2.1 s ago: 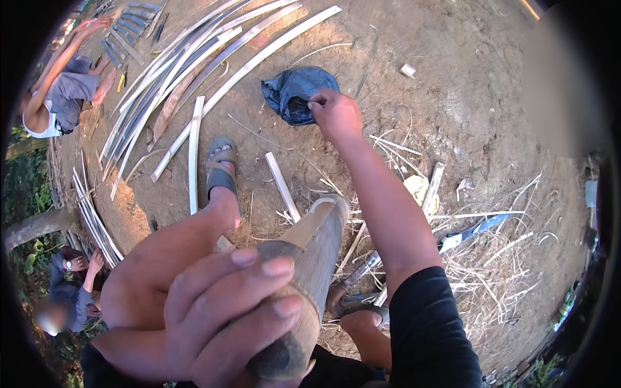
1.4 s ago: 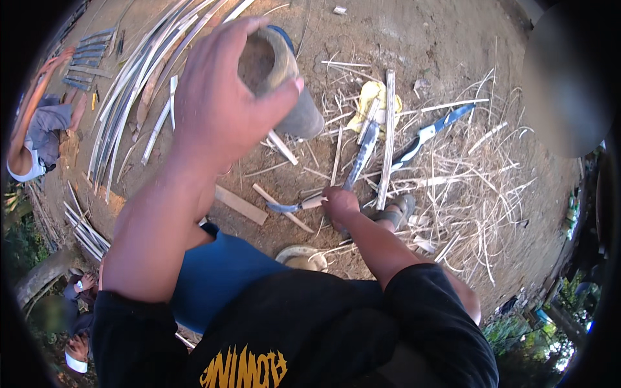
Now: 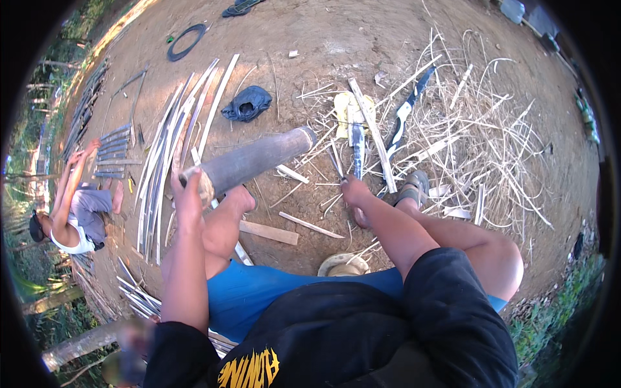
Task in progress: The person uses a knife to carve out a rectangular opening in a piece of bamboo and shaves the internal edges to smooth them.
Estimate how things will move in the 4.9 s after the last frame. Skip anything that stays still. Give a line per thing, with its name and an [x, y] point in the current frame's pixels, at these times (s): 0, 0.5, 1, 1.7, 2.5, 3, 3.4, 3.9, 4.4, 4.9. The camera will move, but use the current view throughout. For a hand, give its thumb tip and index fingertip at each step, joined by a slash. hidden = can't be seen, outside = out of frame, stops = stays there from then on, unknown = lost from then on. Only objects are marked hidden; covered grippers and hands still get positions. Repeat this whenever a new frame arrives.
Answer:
thick bamboo tube with rectangular opening: [254, 160] [267, 185] [274, 181] [282, 173] stops
small carving knife with wooden handle: [343, 176] [325, 172] [334, 168] [320, 151] [323, 143] [321, 143] [322, 144] [323, 142] [318, 137] [329, 148]
left hand: [197, 171]/[185, 172] [224, 216]/[224, 216] [230, 215]/[224, 216] [247, 223]/[227, 208] [264, 239]/[232, 216] [268, 230]/[240, 212] [267, 233]/[238, 214] [266, 239]/[236, 215] stops
right hand: [342, 183]/[345, 179] [323, 175]/[324, 174] [327, 179]/[329, 173] [323, 159]/[323, 153] [328, 146]/[326, 144] [330, 150]/[325, 145] [331, 153]/[326, 145] [333, 150]/[328, 145] [328, 147]/[324, 141] [332, 155]/[331, 152]

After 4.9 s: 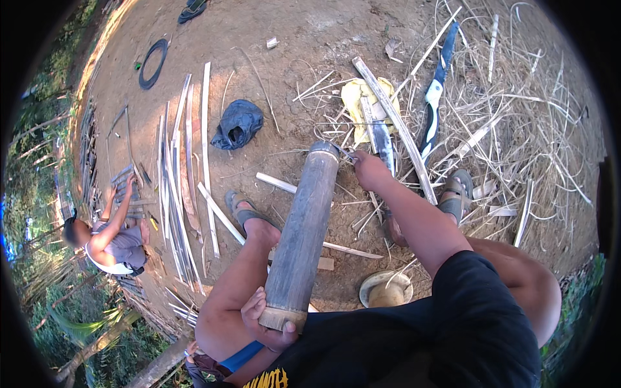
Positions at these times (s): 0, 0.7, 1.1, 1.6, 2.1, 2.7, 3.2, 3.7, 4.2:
thick bamboo tube with rectangular opening: [304, 231] [304, 230] [303, 229] [300, 229] [295, 228] [293, 228] [293, 228] [289, 229] [302, 233]
small carving knife with wooden handle: [350, 155] [338, 149] [350, 154] [345, 163] stops
left hand: [297, 326]/[261, 302] [298, 326]/[261, 302] [289, 324]/[257, 299] [278, 322]/[251, 297] [267, 322]/[244, 296] [262, 317]/[243, 295] [265, 320]/[248, 300] [257, 313]/[244, 294] [288, 317]/[259, 296]
right hand: [356, 165]/[354, 158] [350, 160]/[345, 151] [353, 162]/[351, 155] [348, 168]/[347, 163] [350, 163]/[349, 156] [345, 163]/[343, 156] [343, 162]/[341, 160] [350, 166]/[348, 162] [351, 164]/[348, 159]

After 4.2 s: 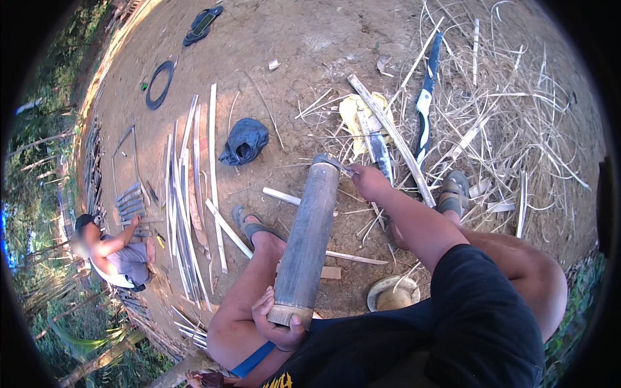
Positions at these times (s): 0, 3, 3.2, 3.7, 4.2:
thick bamboo tube with rectangular opening: [310, 236] [340, 240] [354, 249] [363, 243] [361, 239]
small carving knife with wooden handle: [346, 171] hidden [411, 286] [424, 279] [417, 279]
left hand: [299, 317]/[269, 299] [309, 269]/[307, 256] [333, 262]/[343, 253] [385, 273]/[370, 242] [391, 284]/[354, 239]
right hand: [353, 174]/[350, 170] [362, 207]/[351, 219] [377, 249]/[369, 263] [407, 243]/[396, 248] [404, 240]/[384, 243]

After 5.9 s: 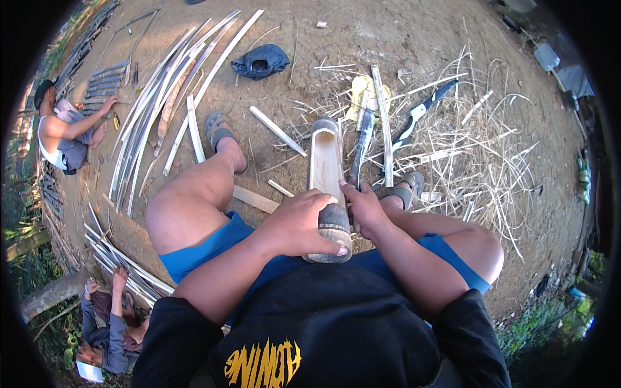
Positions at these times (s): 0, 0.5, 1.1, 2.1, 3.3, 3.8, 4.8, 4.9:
thick bamboo tube with rectangular opening: [327, 184] [325, 185] [324, 186] [324, 183] [324, 185] [325, 187] [323, 200] [322, 200]
left hand: [340, 252]/[332, 199] [338, 254]/[331, 200] [319, 193]/[326, 198] [319, 217]/[323, 201] [327, 218]/[324, 203] [331, 263]/[325, 212] [335, 269]/[342, 225] [334, 269]/[342, 226]
right hand: [341, 180]/[344, 184] [340, 182]/[343, 185] [334, 193]/[347, 189] [340, 186]/[347, 189] [336, 188]/[349, 187] [329, 198]/[351, 186] [370, 210]/[365, 188] [374, 218]/[364, 197]

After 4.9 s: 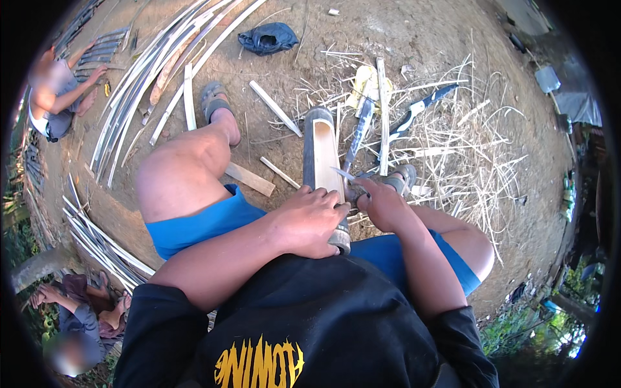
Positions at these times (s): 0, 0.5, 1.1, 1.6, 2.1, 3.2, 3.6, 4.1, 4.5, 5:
small carving knife with wooden handle: [353, 179] [352, 185] [351, 182] [350, 183] [348, 176] [352, 186] [351, 180] [349, 173] [349, 170] [348, 166]
left hand: [332, 249]/[341, 206] [360, 250]/[345, 209] [365, 238]/[348, 190] [365, 236]/[345, 185] [371, 231]/[343, 178] [376, 244]/[352, 200] [378, 242]/[351, 199] [378, 230]/[349, 192] [376, 226]/[348, 195] [372, 222]/[347, 193]
right hand: [371, 202]/[362, 180] [365, 196]/[359, 185] [367, 198]/[359, 183] [366, 198]/[357, 185] [361, 191]/[355, 180] [369, 202]/[361, 188] [365, 195]/[361, 188] [360, 186]/[361, 181] [360, 185]/[360, 180] [358, 180]/[359, 175]

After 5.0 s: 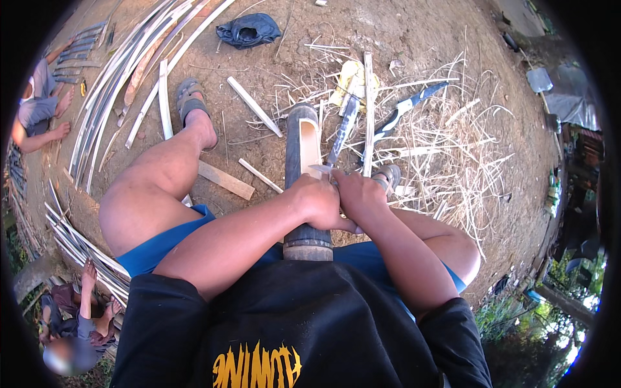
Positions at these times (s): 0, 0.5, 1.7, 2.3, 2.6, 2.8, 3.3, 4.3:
small carving knife with wooden handle: [331, 172] [331, 160] [328, 139] [333, 150] [360, 159] [354, 162] [334, 173] [332, 188]
left hand: [356, 234]/[330, 201] [353, 219]/[330, 191] [347, 187]/[321, 174] [342, 188]/[320, 168] [339, 189]/[321, 166] [331, 163]/[322, 155] [331, 181]/[321, 161] [335, 242]/[325, 185]
right hand: [342, 188]/[342, 181] [342, 177]/[342, 170] [339, 154]/[337, 146] [340, 159]/[338, 144] [358, 153]/[356, 146] [352, 160]/[349, 151] [349, 196]/[340, 175] [351, 207]/[342, 190]

